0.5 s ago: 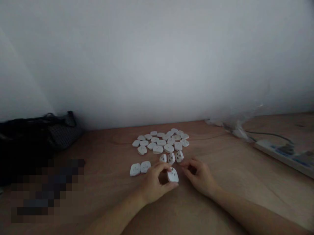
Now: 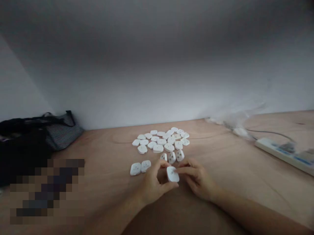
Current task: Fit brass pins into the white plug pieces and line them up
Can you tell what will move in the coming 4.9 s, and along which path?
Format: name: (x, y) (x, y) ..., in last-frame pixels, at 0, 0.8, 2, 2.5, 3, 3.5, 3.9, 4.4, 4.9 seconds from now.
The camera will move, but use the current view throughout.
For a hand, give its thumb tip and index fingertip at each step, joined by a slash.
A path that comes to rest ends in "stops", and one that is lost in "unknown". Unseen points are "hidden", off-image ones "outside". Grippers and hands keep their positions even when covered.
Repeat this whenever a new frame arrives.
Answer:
white plug piece: (173, 174) (155, 164) (152, 165) stops
white plug piece: (164, 157) (164, 157) (176, 180) (172, 179) (165, 160) (162, 164) stops
white plug piece: (172, 157) (172, 157) (172, 157) (172, 157) (172, 157) (172, 157) (171, 159) (176, 157) (181, 175)
left hand: (177, 184)/(170, 168) (159, 172)/(157, 154) (179, 192)/(174, 175) (178, 190)/(171, 172) (166, 170)/(166, 149) (165, 183)/(169, 170) (163, 205)/(169, 181) (162, 200)/(165, 189) (161, 197)/(166, 184)
right hand: (185, 175)/(173, 173) (183, 176)/(175, 173) (187, 175)/(175, 169) (188, 181)/(177, 183) (186, 176)/(178, 174) (185, 171)/(178, 169) (173, 166)/(169, 154) (177, 163)/(174, 152) (185, 186)/(174, 166)

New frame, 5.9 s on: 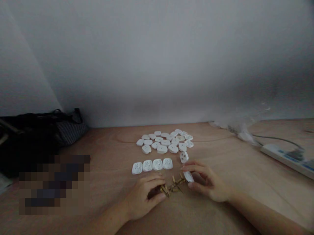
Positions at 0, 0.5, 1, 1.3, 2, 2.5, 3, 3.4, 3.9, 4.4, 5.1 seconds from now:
white plug piece: (188, 177) (184, 170) (179, 178) (180, 159) stops
white plug piece: (184, 157) (184, 157) (184, 157) (184, 157) (184, 157) (192, 158) (187, 179) (194, 167) (191, 160) stops
left hand: (164, 195)/(168, 182) (165, 184)/(166, 177) (167, 180)/(167, 184) (165, 181)/(168, 182) (155, 179)/(156, 166) (160, 179)/(160, 165) (161, 180)/(163, 169) (164, 190)/(169, 177) (170, 211)/(176, 182) (171, 224)/(180, 187) outside/(172, 194)
right hand: (191, 185)/(183, 173) (184, 179)/(183, 163) (177, 187)/(174, 171) (179, 166)/(180, 157) (184, 164)/(183, 151) (190, 164)/(190, 155) (188, 192)/(186, 174) (192, 175)/(189, 161) (194, 166)/(190, 154) (197, 219)/(178, 183) outside/(177, 193)

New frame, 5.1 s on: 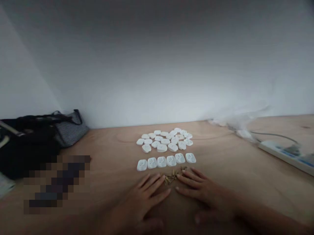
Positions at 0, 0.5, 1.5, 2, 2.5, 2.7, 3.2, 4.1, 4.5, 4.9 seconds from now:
white plug piece: (142, 165) (142, 165) (176, 178) stops
brass pin: hidden hidden hidden hidden (163, 174) (169, 178) (172, 181) (173, 179) stops
left hand: (165, 231)/(172, 191) (144, 171)/(144, 159) (175, 194)/(168, 160) (158, 179)/(164, 173) (161, 174)/(163, 174) (167, 178)/(170, 180) (166, 185)/(175, 188) (167, 185)/(176, 182) (163, 182)/(164, 175) (160, 177)/(163, 177)
right hand: (199, 230)/(177, 189) (192, 209)/(178, 183) (177, 197)/(171, 172) (178, 190)/(175, 173) (178, 191)/(173, 173) (178, 191)/(174, 174) (178, 194)/(173, 175) (177, 195)/(173, 174) (177, 190)/(175, 173) (177, 192)/(174, 173)

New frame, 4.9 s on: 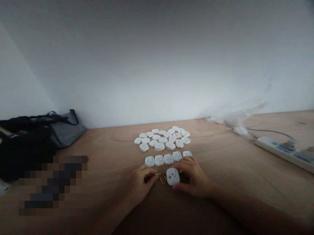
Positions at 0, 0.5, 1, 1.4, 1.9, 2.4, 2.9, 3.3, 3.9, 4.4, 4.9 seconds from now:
brass pin: (158, 174) (162, 170) (167, 173) (169, 175) (170, 174) (170, 173) hidden hidden hidden (169, 175) (170, 174)
brass pin: hidden hidden hidden hidden hidden (155, 169) (170, 179) (173, 182) stops
left hand: (157, 176)/(160, 175) (160, 174)/(165, 169) (165, 176)/(166, 167) (167, 178)/(171, 176) (155, 171)/(161, 165) (154, 170)/(156, 173) (167, 180)/(170, 178) (172, 182)/(174, 182) (173, 184)/(176, 185) (172, 197)/(168, 168) (170, 189)/(174, 167)
right hand: (174, 190)/(171, 171) (174, 191)/(171, 171) (173, 196)/(167, 172) (172, 197)/(168, 174) (173, 194)/(170, 173) (173, 192)/(170, 172) (172, 195)/(169, 173) (172, 199)/(169, 175) stops

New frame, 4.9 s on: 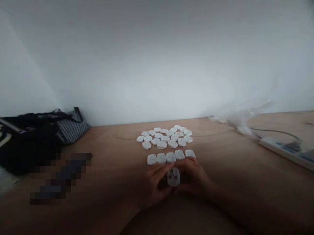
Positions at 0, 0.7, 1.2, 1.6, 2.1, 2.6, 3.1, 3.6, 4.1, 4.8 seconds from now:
white plug piece: (173, 177) (143, 158) stops
white plug piece: (152, 159) (152, 159) (152, 159) (153, 157) (174, 175) (175, 175) (175, 170) (173, 174) (173, 175) (171, 178)
brass pin: hidden hidden hidden hidden hidden hidden hidden (164, 170) (170, 175) (170, 176)
left hand: (172, 187)/(176, 165) (143, 165)/(145, 155) (146, 168)/(148, 148) (155, 162)/(158, 146) (173, 187)/(170, 153) (174, 184)/(170, 153) (165, 177)/(166, 177) (161, 172)/(164, 169) (169, 177)/(172, 175) (174, 186)/(171, 163)
right hand: (174, 197)/(173, 168) (175, 184)/(175, 165) (176, 183)/(175, 166) (176, 181)/(175, 168) (175, 195)/(169, 165) (176, 187)/(171, 168) (177, 180)/(175, 166) (177, 184)/(173, 168) (176, 188)/(172, 170) (175, 193)/(172, 168)

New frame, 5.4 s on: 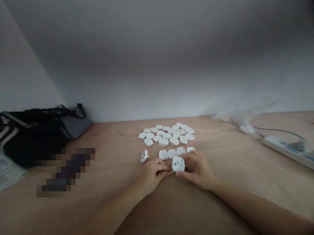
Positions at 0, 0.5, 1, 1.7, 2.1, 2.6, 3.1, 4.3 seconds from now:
white plug piece: (178, 164) (177, 165) (176, 171) (175, 175) (175, 172) (169, 166) (172, 168) (172, 169)
brass pin: (175, 164) (174, 165) (172, 171) (172, 172) (171, 173) (167, 167) (169, 171) hidden
brass pin: hidden hidden hidden hidden hidden hidden (182, 164) (175, 167)
left hand: (170, 172)/(174, 170) (169, 172)/(171, 174) (168, 168)/(172, 168) (174, 172)/(176, 168) (178, 191)/(175, 161) (172, 175)/(168, 158) (175, 180)/(172, 159) (176, 176)/(173, 161)
right hand: (178, 173)/(179, 160) (177, 175)/(178, 161) (177, 184)/(173, 165) (175, 191)/(172, 167) (175, 188)/(171, 163) (178, 172)/(180, 169) (183, 163)/(178, 159) (177, 176)/(173, 164)

